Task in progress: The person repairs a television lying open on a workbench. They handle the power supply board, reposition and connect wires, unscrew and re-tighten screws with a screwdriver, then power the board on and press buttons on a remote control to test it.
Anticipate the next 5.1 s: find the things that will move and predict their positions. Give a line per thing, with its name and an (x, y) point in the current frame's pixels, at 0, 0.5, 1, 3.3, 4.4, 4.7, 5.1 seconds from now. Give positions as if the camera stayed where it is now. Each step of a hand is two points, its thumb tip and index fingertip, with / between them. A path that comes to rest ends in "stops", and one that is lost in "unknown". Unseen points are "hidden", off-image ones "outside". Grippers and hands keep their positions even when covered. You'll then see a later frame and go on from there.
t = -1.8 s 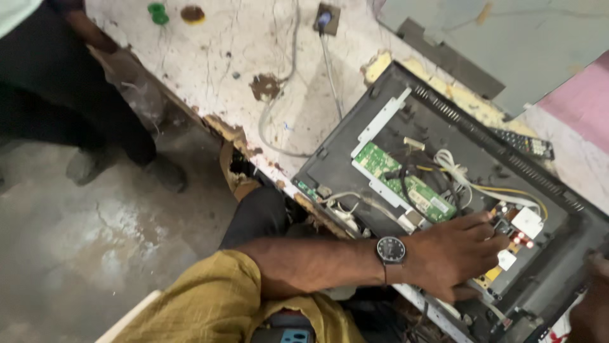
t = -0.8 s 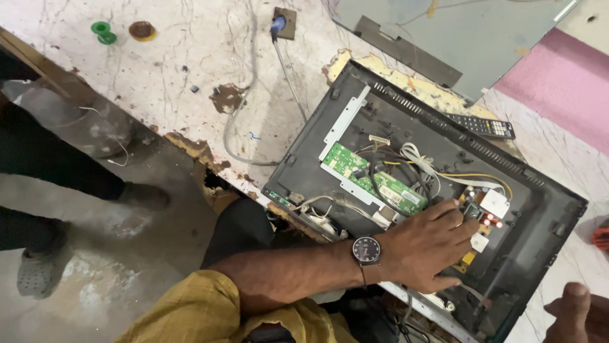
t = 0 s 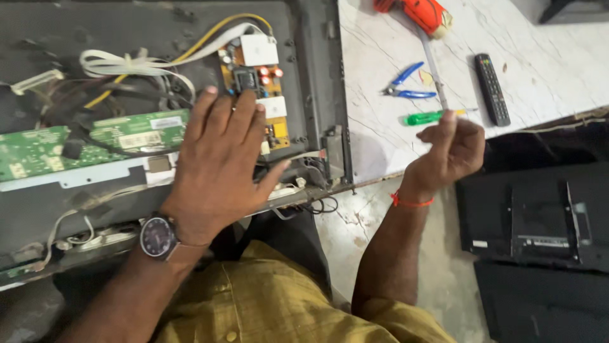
green-handled screwdriver with yellow shaft: (436, 116) (414, 133) hidden (397, 122) (384, 125) (380, 124) (369, 125)
left hand: (286, 164)/(257, 109) (265, 178)/(230, 115) (241, 203)/(212, 153) (257, 186)/(226, 132) (289, 159)/(262, 107) (285, 160)/(258, 107) (278, 165)/(251, 109)
right hand: (447, 113)/(448, 119) (418, 149)/(413, 130) (374, 137)/(371, 122) (387, 135)/(390, 136) (381, 132)/(389, 132) (376, 135)/(380, 132) (369, 140)/(366, 135)

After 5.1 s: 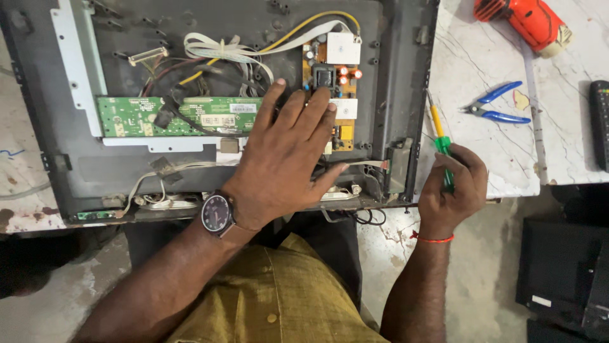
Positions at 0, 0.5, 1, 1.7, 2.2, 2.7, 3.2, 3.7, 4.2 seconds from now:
blue-handled cutting pliers: (495, 106) (495, 106) (495, 106) (495, 106) (495, 106) (495, 106) (495, 106) (495, 106) (480, 97)
small silver screws: hidden hidden hidden hidden hidden (285, 281) (318, 260) hidden hidden
left hand: (342, 169)/(327, 109) (340, 169)/(322, 108) (342, 164)/(327, 107) (349, 166)/(336, 109) (345, 167)/(331, 111) (336, 171)/(325, 112) (348, 167)/(334, 114) (358, 165)/(347, 114) (356, 167)/(344, 113)
right hand: (442, 161)/(440, 154) (437, 162)/(446, 154) (433, 171)/(453, 155) (438, 172)/(461, 154) (443, 200)/(475, 182) (335, 223)/(282, 221) (339, 230)/(303, 236) (529, 138)/(523, 120) (497, 138)/(498, 108)

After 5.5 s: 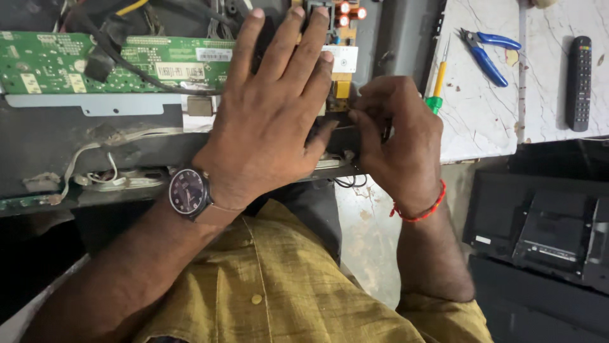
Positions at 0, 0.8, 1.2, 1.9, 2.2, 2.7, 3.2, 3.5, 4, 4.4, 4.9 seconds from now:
green-handled screwdriver with yellow shaft: (435, 101) (435, 101) (435, 101) (523, 176) (485, 205) (441, 161) (538, 149) (457, 118) outside outside outside
left hand: (330, 128)/(322, 57) (327, 126)/(314, 57) (335, 131)/(323, 57) (335, 127)/(319, 59) (331, 127)/(322, 58) (326, 124)/(313, 63) (335, 127)/(318, 58) (337, 142)/(320, 69) (320, 161)/(303, 84) (319, 157)/(303, 79) (320, 156)/(304, 77)
right hand: (356, 109)/(367, 90) (352, 114)/(342, 106) (441, 121)/(464, 109) (538, 184)/(553, 179) (531, 238)/outside (470, 183)/(558, 197) (566, 195)/(585, 190) (471, 179)/(474, 146) outside outside outside

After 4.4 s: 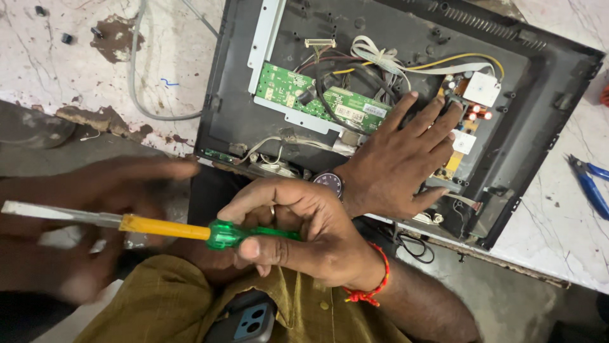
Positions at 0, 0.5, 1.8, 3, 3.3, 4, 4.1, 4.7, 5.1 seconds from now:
green-handled screwdriver with yellow shaft: (214, 233) (231, 223) (252, 236) (437, 255) (581, 301) (522, 224) (518, 220) (519, 221) (542, 203)
left hand: (439, 194)/(447, 140) (440, 193)/(448, 139) (442, 193)/(450, 139) (462, 189)/(470, 138) (458, 186)/(466, 136) (445, 181)/(448, 134) (445, 182)/(446, 134) (440, 181)/(444, 134) (461, 181)/(463, 135)
right hand: (248, 247)/(227, 220) (257, 247)/(245, 213) (288, 254)/(277, 229) (475, 275)/(494, 244) outside (544, 256)/(606, 267) (539, 251)/(599, 262) (536, 253)/(592, 264) (536, 240)/(586, 221)

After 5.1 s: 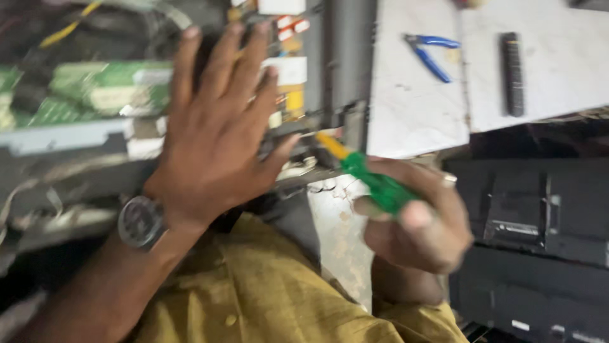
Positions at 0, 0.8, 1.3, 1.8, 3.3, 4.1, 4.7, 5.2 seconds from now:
green-handled screwdriver with yellow shaft: (357, 166) (399, 174) (384, 177) (382, 164) (349, 162) (484, 70) (441, 85) outside
left hand: (292, 137)/(266, 76) (303, 152)/(282, 72) (300, 150)/(278, 72) (297, 148)/(275, 72) (284, 144)/(264, 72) (325, 152)/(310, 79) (338, 137)/(317, 65) outside
right hand: (374, 203)/(410, 168) (373, 183)/(446, 172) (364, 184)/(439, 181) (361, 189)/(427, 170) (354, 160)/(381, 160) (468, 80)/(484, 79) (430, 90)/(444, 87) (427, 11)/(445, 10)

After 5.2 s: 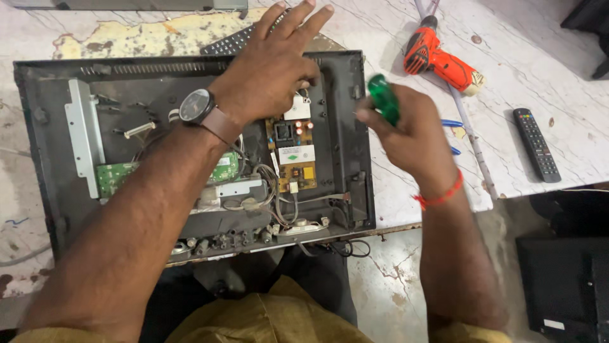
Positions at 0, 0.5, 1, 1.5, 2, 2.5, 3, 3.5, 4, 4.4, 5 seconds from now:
green-handled screwdriver with yellow shaft: (383, 101) (328, 75) (324, 78) (319, 73) (316, 72) (313, 71) (310, 72) (311, 74) (367, 50) (328, 67) (311, 64)
left hand: (297, 86)/(306, 84) (282, 76)/(301, 75) (285, 77)/(303, 60) (284, 74)/(296, 58) (281, 74)/(295, 58) (279, 76)/(293, 57) (274, 77)/(286, 64) (274, 78)/(288, 64) (291, 82)/(283, 74) stops
right hand: (361, 114)/(373, 112) (316, 95)/(331, 90) (311, 97)/(327, 100) (304, 92)/(314, 93) (299, 92)/(306, 91) (303, 92)/(309, 92) (299, 92)/(312, 88) (300, 92)/(306, 88) (346, 57)/(365, 20) (319, 68)/outside (310, 72)/(329, 5)

